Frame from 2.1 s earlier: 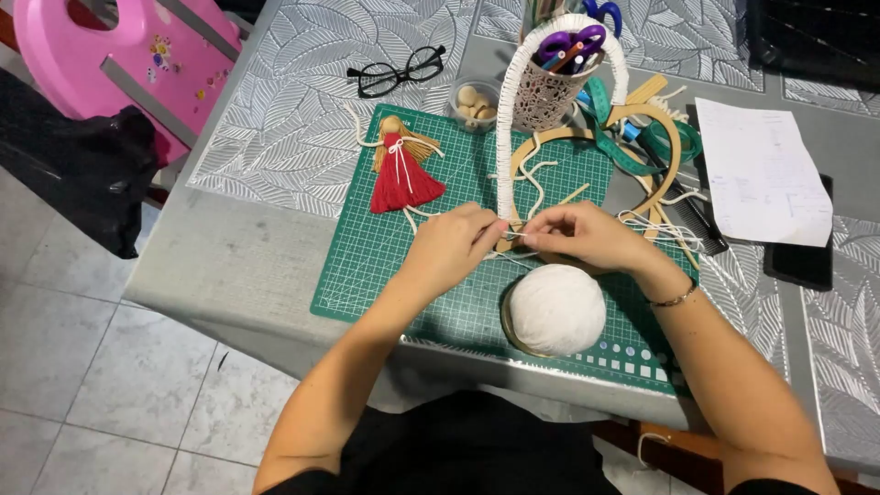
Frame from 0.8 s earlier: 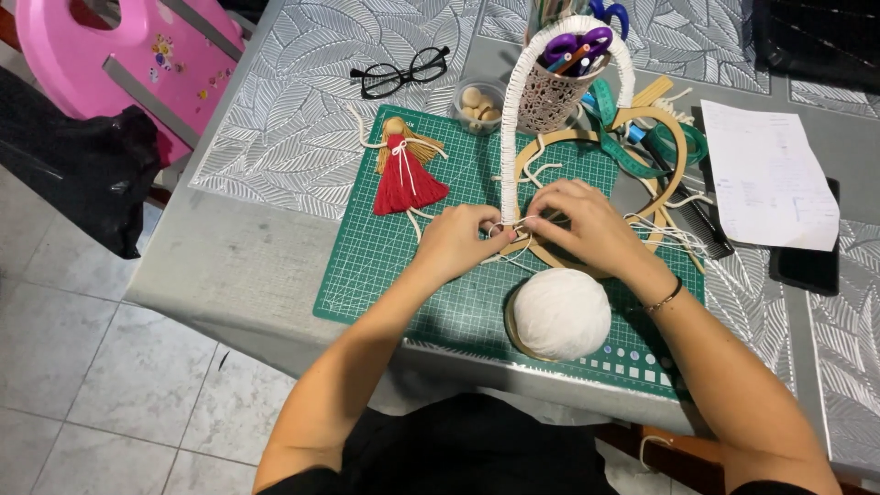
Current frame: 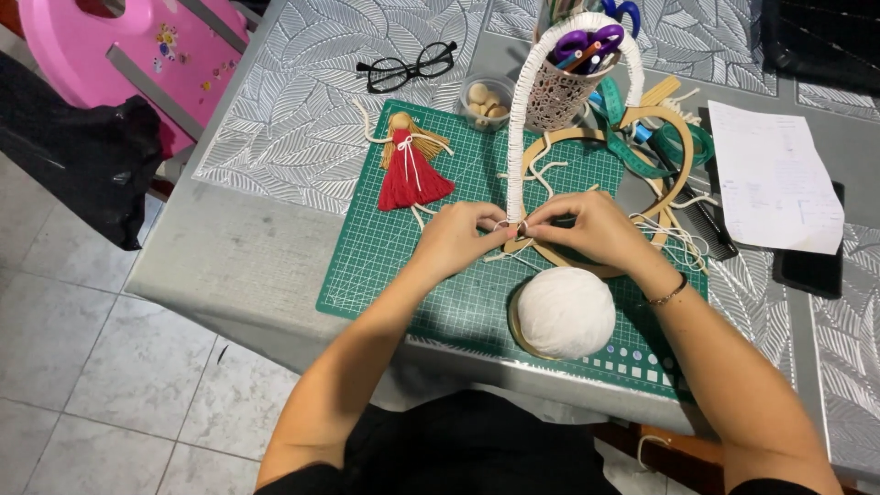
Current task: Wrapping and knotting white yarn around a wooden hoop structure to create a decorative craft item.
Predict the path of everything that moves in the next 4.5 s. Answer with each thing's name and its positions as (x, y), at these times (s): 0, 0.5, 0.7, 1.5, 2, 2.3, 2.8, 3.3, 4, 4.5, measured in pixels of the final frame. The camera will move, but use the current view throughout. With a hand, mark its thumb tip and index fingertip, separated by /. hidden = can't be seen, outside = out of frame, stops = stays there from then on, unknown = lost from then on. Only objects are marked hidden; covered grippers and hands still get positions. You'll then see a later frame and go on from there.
white yarn strand: (518, 226) (515, 225) (515, 225) (514, 224) (517, 222) (513, 222) (514, 222) (517, 219) (414, 238) (361, 266)
left hand: (511, 234)/(510, 227) (502, 230)/(506, 225) (502, 231)/(508, 226) (500, 225)/(505, 221) (500, 230)/(501, 228) (489, 220)/(489, 210) (500, 229)/(498, 229) (503, 230)/(500, 231) (323, 225)/(326, 243) (480, 243)/(475, 192)
right hand: (530, 237)/(523, 230) (531, 237)/(523, 227) (523, 235)/(526, 216) (521, 229)/(530, 203) (510, 240)/(512, 229) (513, 232)/(515, 232) stops

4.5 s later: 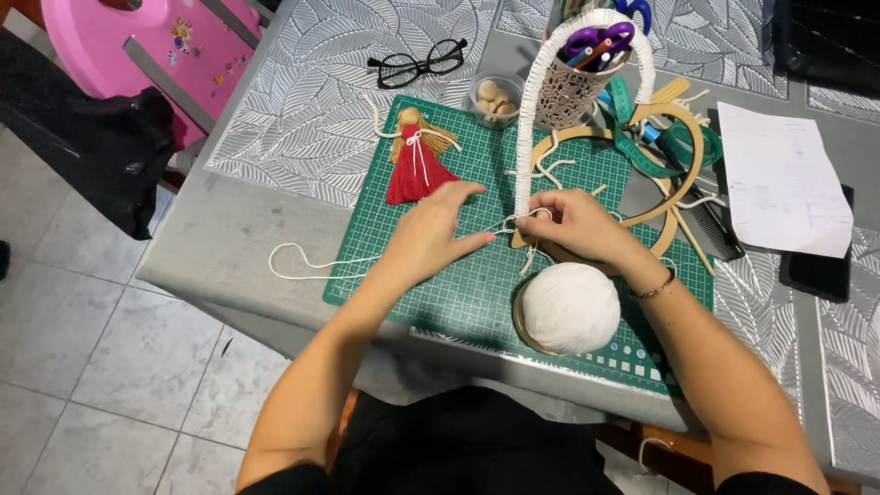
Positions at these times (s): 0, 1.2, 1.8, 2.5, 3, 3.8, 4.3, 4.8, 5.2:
white yarn strand: (369, 258) (433, 232) (438, 226) (380, 239) stops
left hand: (487, 238)/(484, 187) (416, 240)/(401, 186) (406, 217)/(422, 204) (502, 226)/(505, 219) (511, 232)/(509, 202) (502, 228)/(499, 223) (552, 244)/(558, 247) (511, 240)/(515, 252) (505, 236)/(498, 245)
right hand: (522, 230)/(526, 224) (520, 229)/(524, 221) (521, 231)/(527, 223) (548, 227)/(544, 218) (553, 225)/(551, 199) (552, 229)/(555, 233) (545, 216)/(538, 221) (536, 236)/(541, 234) (528, 239)/(536, 228)

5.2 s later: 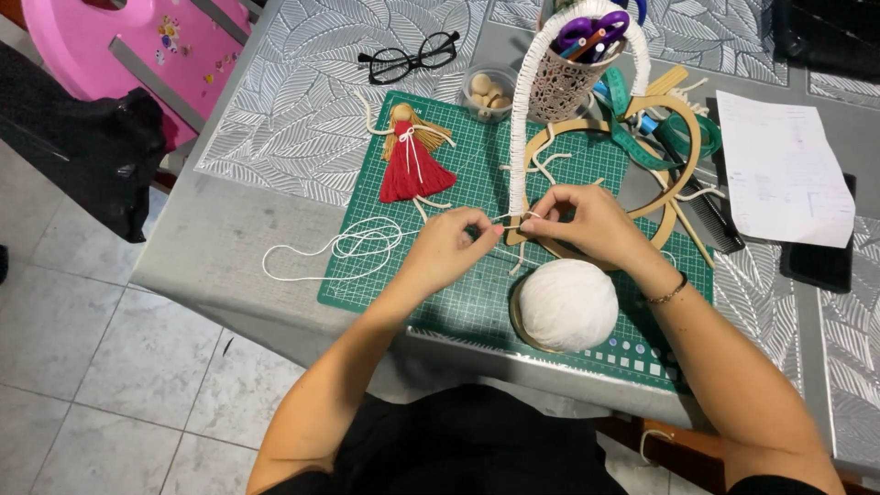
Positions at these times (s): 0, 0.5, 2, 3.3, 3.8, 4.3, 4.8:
white yarn strand: (371, 237) (372, 239) (374, 239) (374, 239) (374, 238) (377, 240) (644, 201)
left hand: (500, 232)/(493, 242) (509, 234)/(492, 196) (502, 233)/(503, 226) (501, 224)/(510, 197) stops
right hand: (523, 234)/(531, 224) (518, 234)/(529, 214) (518, 233)/(528, 204) (538, 219)/(540, 206) (529, 226)/(531, 222) (565, 197)/(566, 226) (868, 119)/(861, 137)

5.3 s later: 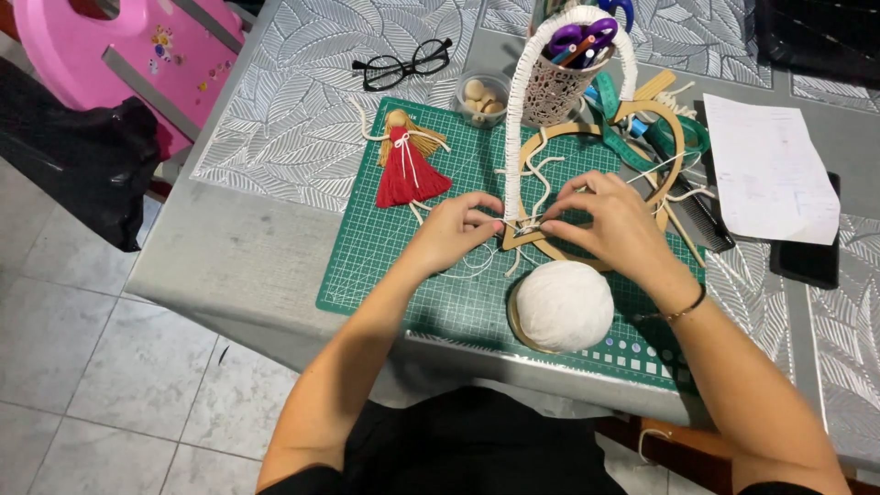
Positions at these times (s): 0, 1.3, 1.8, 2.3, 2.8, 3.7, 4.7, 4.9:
white yarn strand: (531, 226) (548, 211) (616, 213) (509, 218) (512, 218) (504, 220) (518, 229) (544, 221)
left hand: (495, 227)/(505, 208) (493, 229)/(506, 209) (496, 223)/(501, 212) (483, 226)/(489, 220) (491, 234)/(491, 181) (483, 229)/(482, 231) (490, 230)/(476, 205) (508, 235)/(505, 194)
right hand: (546, 229)/(550, 217) (578, 203)/(581, 202) (776, 197)/(779, 207) (530, 226)/(522, 203) (531, 227)/(517, 198) (527, 219)/(530, 215) (539, 239)/(533, 235) (579, 224)/(572, 234)

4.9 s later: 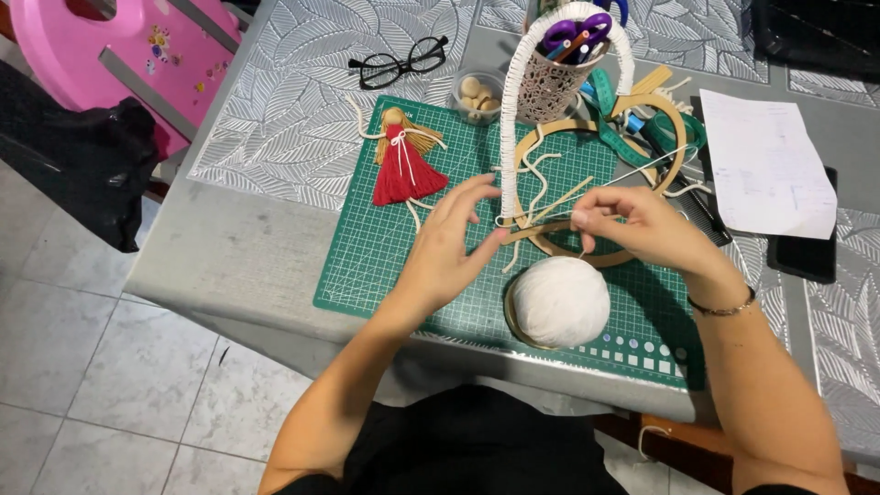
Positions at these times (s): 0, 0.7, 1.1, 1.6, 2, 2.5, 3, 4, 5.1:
white yarn strand: (539, 217) (564, 220) (590, 201) (567, 237) (580, 241) (580, 269) (516, 366) (454, 245) (444, 331)
left hand: (502, 232)/(499, 191) (567, 336)/(564, 292) (604, 244)/(607, 202) (530, 231)/(527, 228) (587, 295)/(585, 219) (536, 257)/(548, 250) (464, 301)/(495, 277) (392, 251)/(402, 269) (442, 369)/(443, 385)
right hand: (573, 221)/(567, 230) (607, 224)/(596, 242) (588, 220)/(576, 223) (612, 261)/(599, 268) (597, 251)/(588, 244) (611, 298)/(608, 266) (534, 397)/(532, 389) (595, 206)/(582, 177) (519, 413)/(502, 372)

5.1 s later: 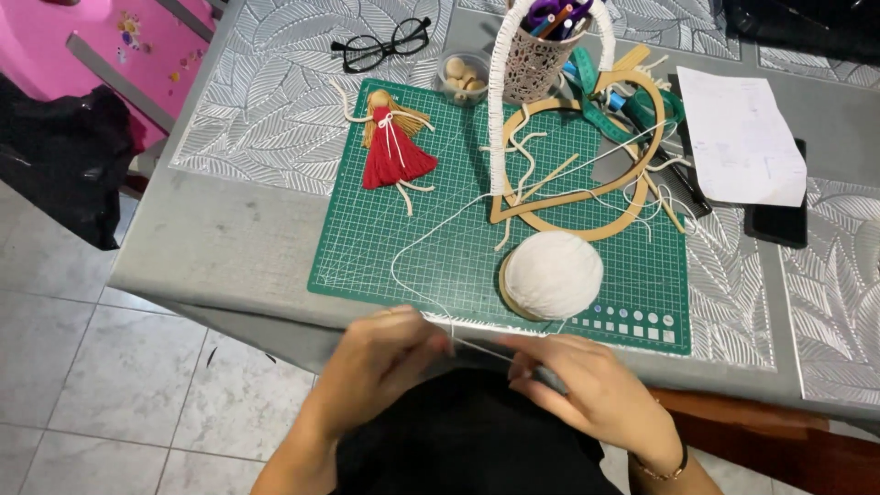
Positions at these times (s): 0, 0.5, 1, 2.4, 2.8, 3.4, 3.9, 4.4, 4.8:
white yarn strand: (440, 305) (361, 281) (679, 255) (498, 198) (494, 199) stops
left hand: (441, 341)/(442, 358) (206, 231)/(254, 242) (458, 303)/(469, 278) (488, 197)/(475, 213) (483, 200)/(475, 191) (501, 203)/(489, 197) stops
right hand: (517, 381)/(499, 343) (462, 279)/(443, 263) (829, 178)/(811, 172) (513, 210)/(506, 196) (505, 204)/(508, 197) (511, 195)/(511, 179) (511, 212)/(509, 209) (508, 207)/(500, 201) (504, 205)/(503, 197)

